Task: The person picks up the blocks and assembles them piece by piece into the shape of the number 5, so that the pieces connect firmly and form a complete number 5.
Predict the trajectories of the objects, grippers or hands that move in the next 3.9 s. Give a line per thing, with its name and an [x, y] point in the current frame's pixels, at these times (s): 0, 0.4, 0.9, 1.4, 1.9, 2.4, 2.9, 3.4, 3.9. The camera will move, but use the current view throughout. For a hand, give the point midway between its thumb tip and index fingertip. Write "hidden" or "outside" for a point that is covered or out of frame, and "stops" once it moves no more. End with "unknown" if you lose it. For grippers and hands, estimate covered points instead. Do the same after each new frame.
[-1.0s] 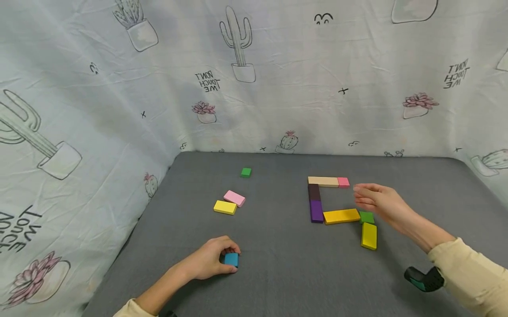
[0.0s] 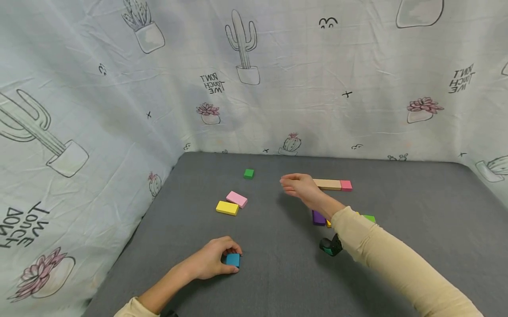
light pink rectangular block: [237, 199] [237, 199] [237, 199] [237, 199] [235, 198] [236, 200] [240, 192] [258, 181] [269, 182]
right hand: [281, 180] [263, 184] [250, 189] [237, 194] [229, 196] [233, 200] [237, 191] [253, 179] [267, 178]

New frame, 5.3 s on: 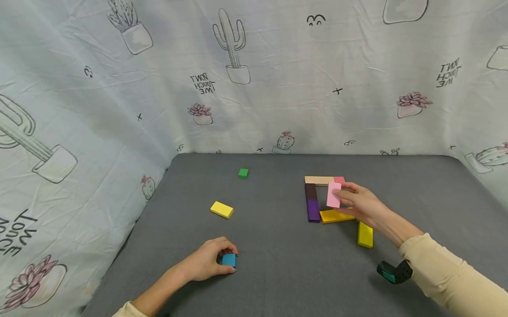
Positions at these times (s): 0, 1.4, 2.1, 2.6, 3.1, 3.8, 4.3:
light pink rectangular block: [334, 195] [371, 259] [367, 260] stops
right hand: [333, 188] [374, 255] stops

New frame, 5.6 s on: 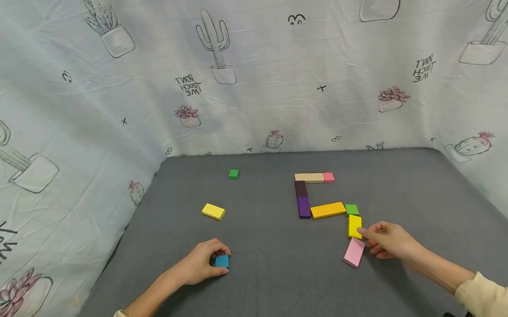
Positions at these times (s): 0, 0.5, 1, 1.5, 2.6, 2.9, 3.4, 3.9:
right hand: [363, 234] [344, 201] [312, 186] [282, 182] [224, 200] [214, 203] [204, 210] [204, 217]

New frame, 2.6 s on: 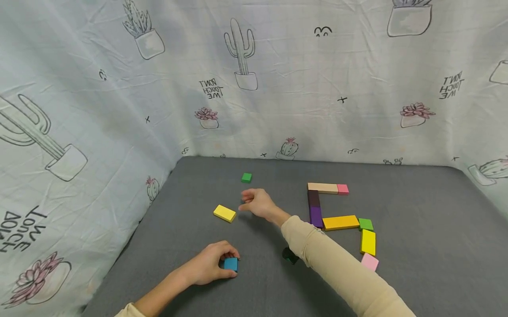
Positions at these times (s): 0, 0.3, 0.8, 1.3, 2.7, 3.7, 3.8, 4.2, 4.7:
pale yellow rectangular block: [225, 213] [225, 213] [223, 212] [223, 214] [285, 224] [329, 274] [332, 278] [342, 288] [348, 290]
right hand: [237, 202] [227, 204] [217, 211] [217, 217] [278, 227] [321, 281] [324, 286] [334, 295] [342, 299]

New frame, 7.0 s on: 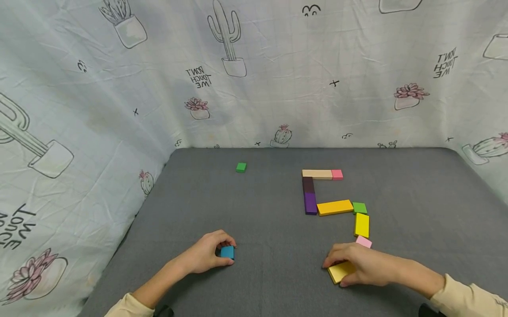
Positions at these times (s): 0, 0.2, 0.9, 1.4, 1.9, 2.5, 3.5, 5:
right hand: [329, 280] [329, 277] [308, 208] [284, 179] [263, 168] [245, 168] [236, 169] [234, 174]

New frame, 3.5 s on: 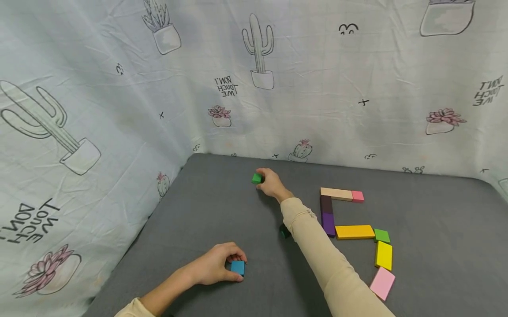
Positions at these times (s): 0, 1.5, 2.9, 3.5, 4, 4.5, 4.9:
small dark green square block: [257, 178] [257, 183] [284, 193] [302, 216] [315, 246] [327, 273] [333, 288]
small blue square block: [237, 268] [237, 268] [237, 268] [237, 268] [237, 268] [244, 266] [262, 270]
left hand: [243, 274] [244, 274] [243, 275] [243, 274] [244, 273] [250, 272] [268, 277]
right hand: [254, 179] [251, 184] [276, 196] [295, 219] [306, 250] [318, 278] [323, 294]

